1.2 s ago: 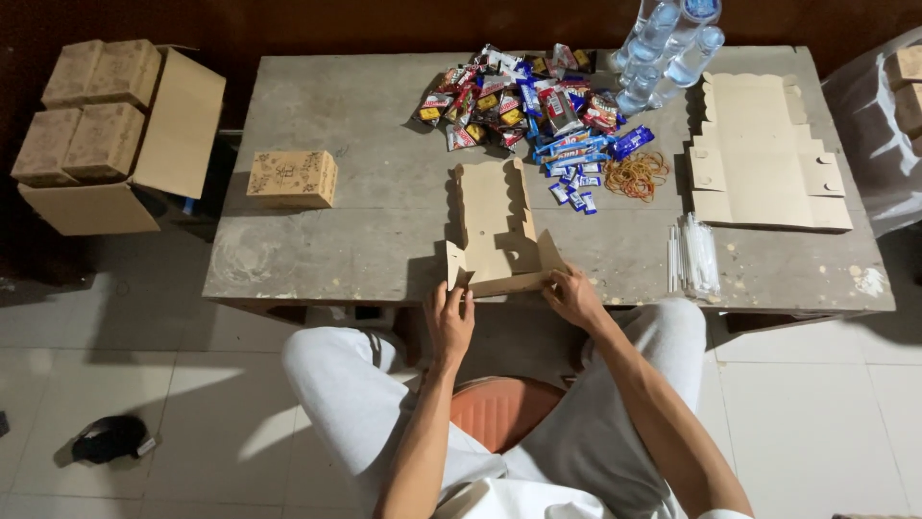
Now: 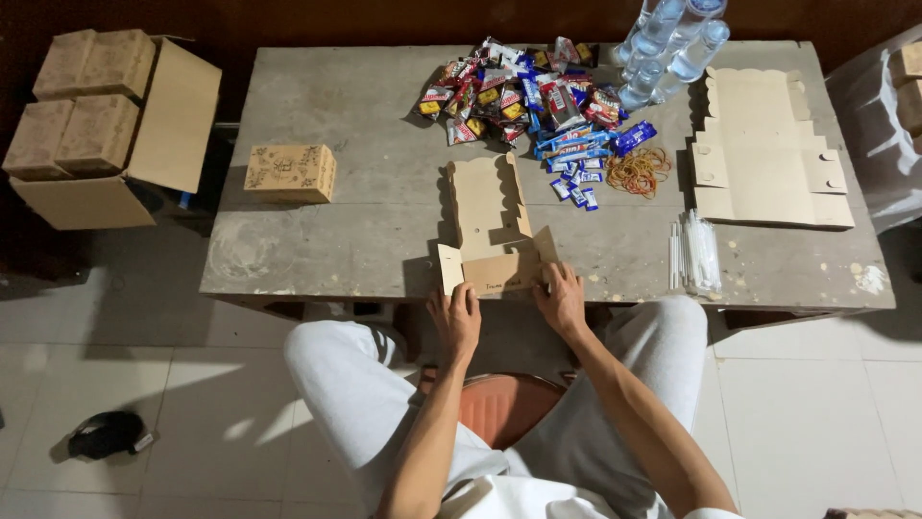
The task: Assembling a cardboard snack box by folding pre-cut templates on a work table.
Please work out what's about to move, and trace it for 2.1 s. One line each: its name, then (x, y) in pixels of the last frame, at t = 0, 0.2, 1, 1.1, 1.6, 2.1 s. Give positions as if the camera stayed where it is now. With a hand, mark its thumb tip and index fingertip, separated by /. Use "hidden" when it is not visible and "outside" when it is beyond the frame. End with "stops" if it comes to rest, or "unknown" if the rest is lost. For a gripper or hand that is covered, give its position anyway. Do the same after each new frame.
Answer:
left hand: (470, 290)/(471, 287) (476, 291)/(473, 288) (509, 291)/(479, 283) (510, 291)/(479, 283) (495, 290)/(475, 281) (481, 293)/(477, 287)
right hand: (536, 284)/(539, 266) (534, 282)/(534, 280) (520, 285)/(533, 280) (518, 285)/(532, 279) (518, 288)/(531, 279) (537, 283)/(533, 280)

